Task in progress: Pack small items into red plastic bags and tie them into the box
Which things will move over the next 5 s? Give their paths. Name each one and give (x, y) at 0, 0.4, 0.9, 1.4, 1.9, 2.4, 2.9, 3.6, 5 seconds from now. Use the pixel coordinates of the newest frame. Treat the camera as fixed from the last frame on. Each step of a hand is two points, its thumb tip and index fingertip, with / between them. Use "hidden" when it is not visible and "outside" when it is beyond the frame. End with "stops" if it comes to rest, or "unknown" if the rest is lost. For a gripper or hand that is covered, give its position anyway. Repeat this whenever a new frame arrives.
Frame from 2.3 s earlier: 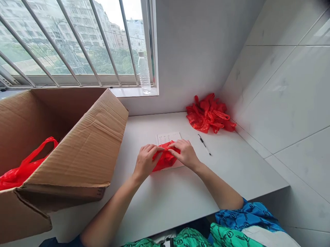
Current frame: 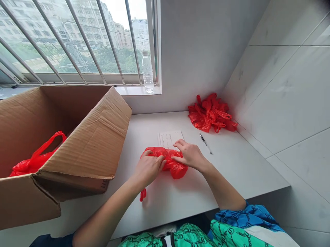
red plastic bag: (168, 161) (169, 157) stops
small red and white wrapped packets: hidden hidden (173, 153) (173, 153) (170, 154) (167, 152) (164, 152) (165, 151) (167, 154)
left hand: (166, 161)/(164, 167) (164, 162)/(166, 155) (167, 163)/(162, 165) (164, 158)/(158, 144) (164, 155)/(166, 150) (164, 154)/(163, 155) (160, 151)/(155, 159) (158, 150)/(158, 158) (165, 162)/(162, 148)
right hand: (176, 155)/(173, 150) (182, 148)/(178, 151) (187, 163)/(182, 143) (186, 150)/(181, 143) (180, 151)/(169, 149) (172, 154)/(166, 146) (168, 151)/(166, 149) (170, 149)/(169, 149) (166, 153)/(168, 147)

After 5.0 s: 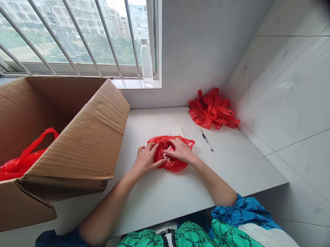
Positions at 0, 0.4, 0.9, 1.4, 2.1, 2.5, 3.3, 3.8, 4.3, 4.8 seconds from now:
small red and white wrapped packets: (168, 152) (169, 151) (172, 146) (166, 151) (167, 153) (168, 153) (170, 150) (166, 150) (163, 146) (165, 149)
left hand: (165, 159)/(162, 146) (160, 151)/(158, 144) (163, 152)/(162, 145) (158, 148)/(160, 152) (160, 151)/(162, 154) (159, 151)/(162, 155) (162, 157)/(164, 156) (157, 147)/(157, 149) (162, 152)/(163, 148) (161, 152)/(165, 148)
right hand: (165, 151)/(168, 145) (170, 148)/(168, 142) (169, 142)/(170, 142) (169, 143)/(168, 152) (168, 146)/(168, 150) (169, 146)/(171, 151) (183, 150)/(181, 148) (173, 145)/(170, 145) (170, 146)/(167, 150) (168, 150)/(166, 149)

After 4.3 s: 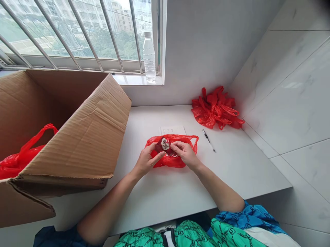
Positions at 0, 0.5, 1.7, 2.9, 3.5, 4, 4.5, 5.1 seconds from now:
red plastic bag: (170, 152) (170, 152) (170, 151) (171, 151) (170, 152) (173, 151) (171, 147) (175, 146)
small red and white wrapped packets: (165, 145) (167, 148) (169, 147) (172, 149) (170, 151) (172, 152) hidden hidden
left hand: (164, 151)/(165, 147) (163, 151)/(166, 147) (158, 147)/(160, 147) (158, 150)/(159, 147) (164, 152)/(163, 156) (163, 164)/(163, 152) (136, 131)/(136, 130) (174, 130)/(169, 114)
right hand: (172, 145)/(168, 150) (170, 150)/(168, 148) (182, 142)/(179, 146) (185, 144)/(186, 149) (177, 147)/(178, 153) (193, 136)/(198, 139) (209, 121)/(207, 124) (173, 124)/(166, 122)

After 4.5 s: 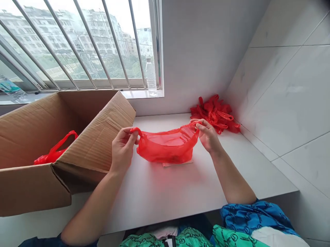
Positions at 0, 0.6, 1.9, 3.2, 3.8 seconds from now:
red plastic bag: (167, 146) (170, 145) (166, 150) (168, 153) (169, 154)
left hand: (138, 133)/(138, 133) (168, 132)/(164, 119) (163, 135)/(166, 134) (166, 150)/(166, 142) (166, 152)/(166, 144)
right hand: (198, 124)/(198, 127) (167, 127)/(162, 126) (169, 135)/(168, 134) (168, 152)/(168, 139) (168, 153)/(167, 142)

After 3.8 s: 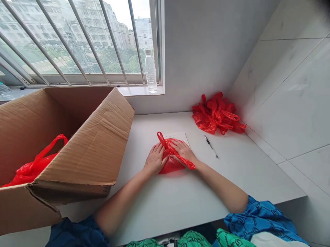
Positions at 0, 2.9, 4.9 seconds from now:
red plastic bag: (171, 156) outside (28, 168)
left hand: (168, 155)/(167, 145) (18, 184)/(27, 180) (109, 174)/(116, 174)

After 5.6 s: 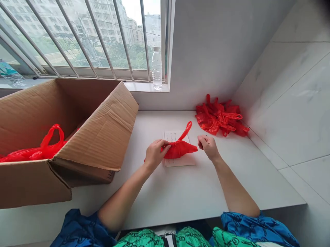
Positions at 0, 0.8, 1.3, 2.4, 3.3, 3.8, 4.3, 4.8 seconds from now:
red plastic bag: (178, 148) (171, 151) (172, 151) (178, 150) (184, 155) (179, 157) stops
left hand: (169, 146)/(170, 148) (166, 148)/(167, 142) (158, 141)/(158, 142) (150, 148)/(154, 136) (178, 156)/(179, 154) (171, 155)/(169, 156) (170, 154)/(170, 148) (169, 153)/(167, 150)
right hand: (196, 136)/(199, 147) (183, 147)/(184, 147) (189, 140)/(189, 143) (198, 134)/(199, 135) (197, 137)/(197, 134) (177, 155)/(171, 152) (176, 152)/(178, 152) (175, 153)/(174, 151)

